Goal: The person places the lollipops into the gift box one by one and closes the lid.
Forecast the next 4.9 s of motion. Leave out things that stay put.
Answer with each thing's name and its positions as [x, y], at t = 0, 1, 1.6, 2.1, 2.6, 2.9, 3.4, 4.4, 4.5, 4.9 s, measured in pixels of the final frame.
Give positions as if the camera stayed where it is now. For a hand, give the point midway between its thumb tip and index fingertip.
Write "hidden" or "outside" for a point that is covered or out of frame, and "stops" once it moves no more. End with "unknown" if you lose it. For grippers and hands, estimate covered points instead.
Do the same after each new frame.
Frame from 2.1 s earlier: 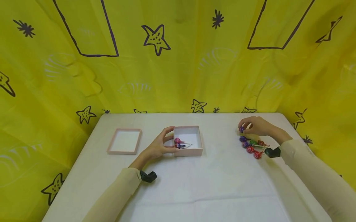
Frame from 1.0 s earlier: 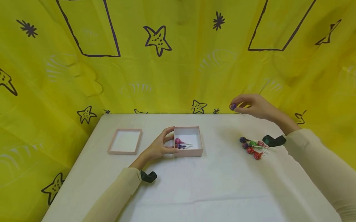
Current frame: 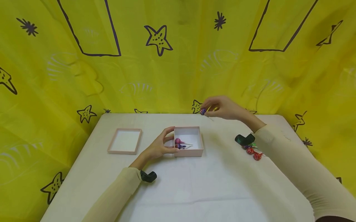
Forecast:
purple lollipop: [203, 112] [184, 132] [181, 139] [181, 141] [181, 137] stops
right hand: [206, 112] [187, 134] [184, 141] [183, 143] [182, 138] [181, 136] [180, 136] [181, 135] stops

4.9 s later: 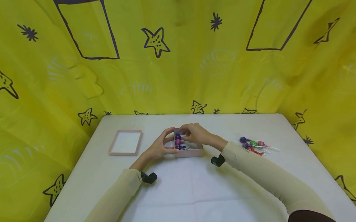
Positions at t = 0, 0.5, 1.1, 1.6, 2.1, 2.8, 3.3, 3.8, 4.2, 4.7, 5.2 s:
right hand: [183, 135] [191, 133] [210, 131] [225, 130] [238, 133] [245, 139] stops

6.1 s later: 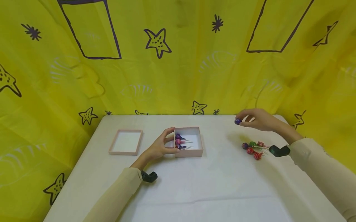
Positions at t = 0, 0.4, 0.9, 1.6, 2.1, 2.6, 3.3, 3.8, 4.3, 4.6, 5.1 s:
dark blue-purple lollipop: [238, 121] [237, 117] [236, 117] [224, 118] [208, 120] [193, 124] [184, 133] [181, 142] [180, 146] stops
right hand: [241, 123] [241, 119] [239, 119] [228, 119] [211, 122] [196, 125] [187, 134] [184, 143] [183, 147] stops

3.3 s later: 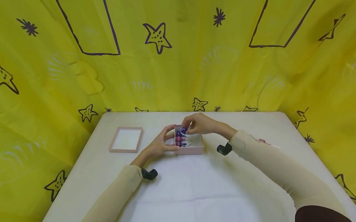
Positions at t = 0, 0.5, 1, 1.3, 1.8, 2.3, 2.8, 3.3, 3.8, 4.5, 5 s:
dark blue-purple lollipop: [184, 131] [181, 140] [180, 144] stops
right hand: [187, 132] [185, 141] [183, 145] [183, 146] [184, 146] [184, 145] [187, 135] [198, 133] [218, 131] [245, 133] [259, 134]

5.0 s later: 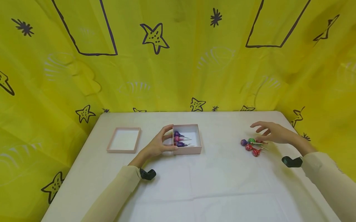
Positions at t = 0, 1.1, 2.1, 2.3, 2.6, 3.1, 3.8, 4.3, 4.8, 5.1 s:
pink lollipop: [259, 141] [259, 140] [260, 137] [259, 133] [256, 126] [246, 110] [229, 96] [211, 101] [195, 109] [188, 115]
right hand: [256, 134] [262, 142] [262, 139] [261, 135] [258, 127] [250, 112] [233, 98] [214, 102] [198, 109] [191, 116]

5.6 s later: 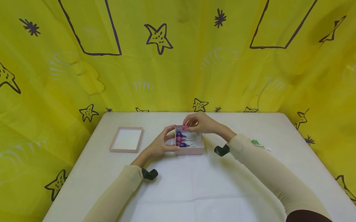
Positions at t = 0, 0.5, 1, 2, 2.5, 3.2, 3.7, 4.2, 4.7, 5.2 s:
pink lollipop: [185, 128] [183, 135] [183, 138] stops
right hand: [188, 129] [186, 136] [185, 139] [185, 141] [186, 140] [193, 133] [206, 132] [226, 135] [239, 140] [246, 144]

